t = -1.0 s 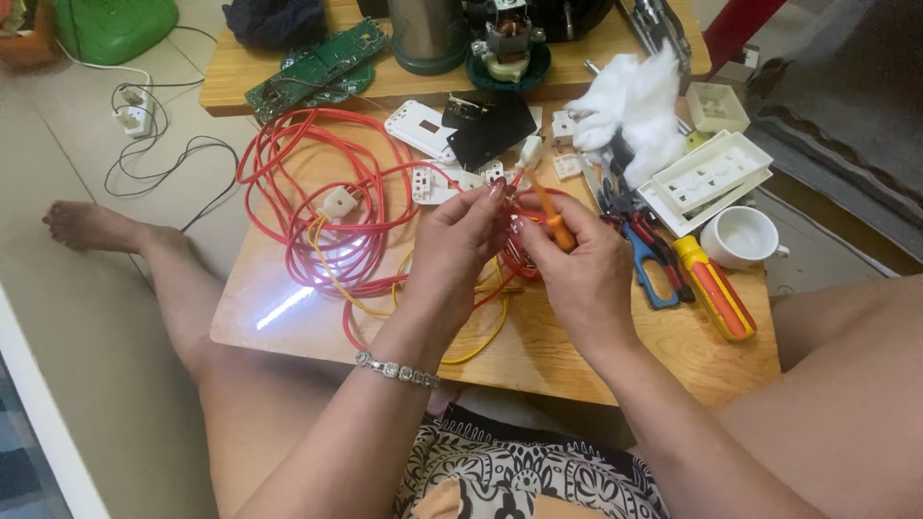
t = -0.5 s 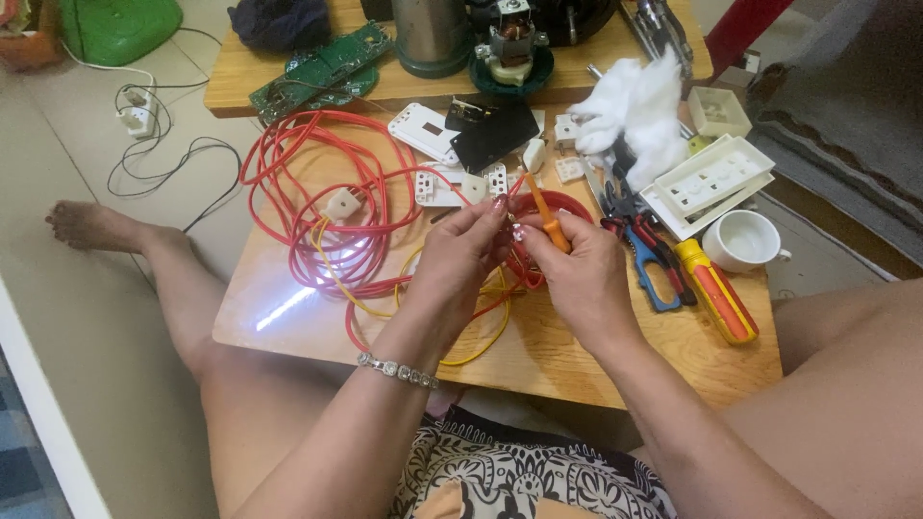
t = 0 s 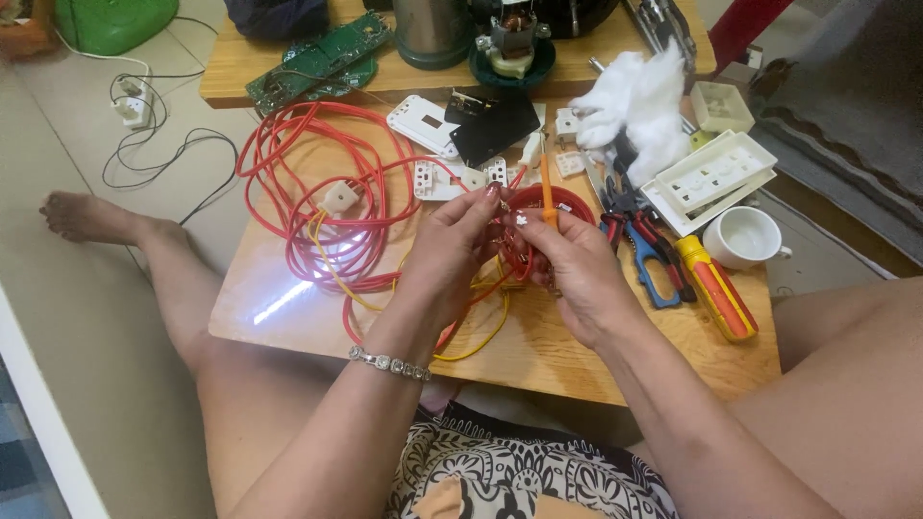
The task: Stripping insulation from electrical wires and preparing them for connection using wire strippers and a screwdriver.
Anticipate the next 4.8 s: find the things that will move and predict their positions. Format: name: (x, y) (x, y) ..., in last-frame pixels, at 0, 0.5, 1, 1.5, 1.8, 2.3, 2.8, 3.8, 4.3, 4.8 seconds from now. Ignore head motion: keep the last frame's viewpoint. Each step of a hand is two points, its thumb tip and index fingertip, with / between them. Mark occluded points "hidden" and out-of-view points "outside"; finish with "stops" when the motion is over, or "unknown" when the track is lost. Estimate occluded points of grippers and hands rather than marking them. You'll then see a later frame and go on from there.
small orange screwdriver: (548, 206) (554, 212) (547, 214) (548, 212) (549, 208) (554, 213) (535, 217) (509, 234) (519, 233) (520, 239)
red electrical wire: (500, 228) (508, 229) (502, 229) (498, 225) (499, 221) (499, 221) (475, 211) (473, 206) stops
left hand: (498, 189)/(506, 189) (505, 201)/(511, 204) (496, 194)/(500, 196) (481, 182)/(498, 195) (500, 192)/(506, 197) (498, 190)/(503, 199) (443, 188)/(447, 190) (453, 197)/(461, 197) (464, 203)/(471, 202) (467, 210)/(478, 210)
right hand: (518, 221)/(516, 218) (517, 225)/(515, 218) (507, 229)/(512, 220) (508, 222)/(508, 215) (511, 218)/(511, 215) (507, 215)/(513, 220) (527, 242)/(526, 218) (535, 254)/(522, 241) (543, 254)/(544, 246) (547, 260)/(539, 257)

